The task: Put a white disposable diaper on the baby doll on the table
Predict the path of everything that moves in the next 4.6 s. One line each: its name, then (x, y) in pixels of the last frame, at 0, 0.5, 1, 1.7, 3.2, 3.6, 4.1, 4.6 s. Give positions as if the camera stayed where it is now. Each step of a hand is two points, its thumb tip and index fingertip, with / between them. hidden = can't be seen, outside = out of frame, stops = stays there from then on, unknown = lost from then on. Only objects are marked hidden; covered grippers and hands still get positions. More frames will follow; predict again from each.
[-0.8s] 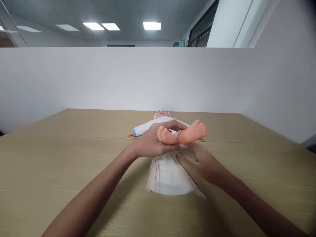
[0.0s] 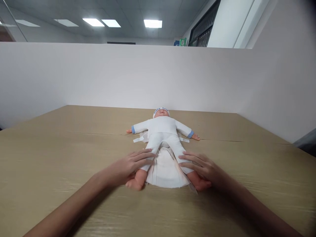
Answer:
baby doll in white outfit: (162, 134) (162, 142) stops
white disposable diaper: (166, 168) (166, 167) (166, 150) (163, 149) (164, 151) (158, 151) (157, 154) (161, 153)
left hand: (139, 174)/(158, 163) (157, 188)/(158, 164) (155, 142)/(152, 147) (154, 131)/(154, 134) (172, 143)/(171, 125) (139, 146)/(136, 145) (141, 140)/(130, 147) (155, 130)/(154, 134)
right hand: (192, 169)/(180, 166) (189, 177)/(179, 161) (183, 148)/(179, 152) (176, 137)/(174, 140) (178, 147)/(172, 139) (162, 139)/(163, 140) (152, 140)/(160, 140) (157, 134)/(161, 140)

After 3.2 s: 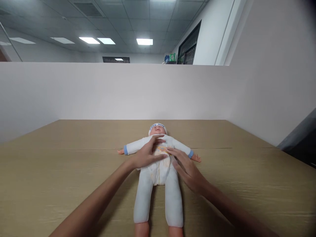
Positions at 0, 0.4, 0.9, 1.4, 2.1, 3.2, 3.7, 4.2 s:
white disposable diaper: (159, 166) (154, 166) (153, 169) (156, 168) (158, 166) (159, 166) (160, 168) (159, 169)
left hand: (166, 157)/(165, 139) (135, 161)/(131, 160) (136, 156)/(126, 164) (150, 144)/(149, 148) (154, 186)/(152, 193) (156, 183)/(152, 186) (155, 179)/(146, 171) (157, 175)/(155, 178)
right hand: (173, 161)/(167, 153) (157, 153)/(158, 154) (148, 154)/(155, 154) (152, 148)/(156, 154) (161, 191)/(161, 193) (165, 194)/(164, 187) (169, 178)/(177, 176) (167, 179)/(169, 183)

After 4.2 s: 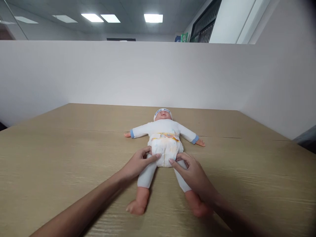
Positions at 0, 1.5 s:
left hand: (162, 155)/(160, 157) (147, 134)/(142, 132)
right hand: (171, 159)/(172, 163) (182, 135)/(184, 136)

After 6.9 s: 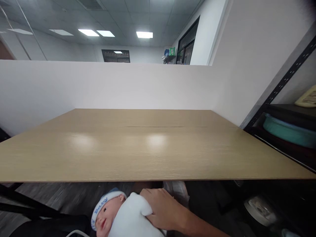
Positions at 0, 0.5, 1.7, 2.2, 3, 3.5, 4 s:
baby doll in white outfit: (136, 223) (166, 214) (162, 150) (159, 129) (157, 126) stops
right hand: (149, 215)/(144, 205) (184, 191)/(178, 177) (175, 139)/(176, 137) (170, 124)/(172, 122) (179, 124)/(180, 124) stops

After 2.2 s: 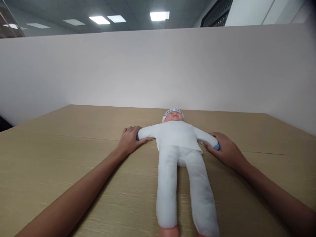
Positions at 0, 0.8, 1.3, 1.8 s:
baby doll in white outfit: (179, 146) (177, 140) stops
left hand: (150, 139)/(142, 132) (134, 134)/(133, 134) stops
right hand: (205, 143)/(207, 139) (225, 146)/(222, 142) (226, 145)/(222, 143) (223, 145)/(219, 143)

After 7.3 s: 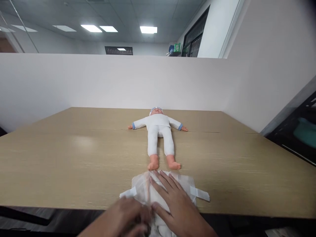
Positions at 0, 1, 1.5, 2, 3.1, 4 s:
baby doll in white outfit: (159, 127) (157, 125) (151, 115) (150, 116) (155, 125) (156, 133)
white disposable diaper: (160, 201) (159, 187) (156, 156) (155, 146) stops
left hand: (149, 223)/(151, 223) (167, 149)/(174, 144) (165, 120)/(166, 112) (163, 122)/(165, 114) (137, 151)/(149, 146) (149, 152)/(149, 147)
right hand: (154, 205)/(149, 179) (155, 203)/(149, 172) (150, 135)/(150, 130) (161, 132)/(160, 136) (174, 151)/(167, 148) (171, 148)/(164, 144)

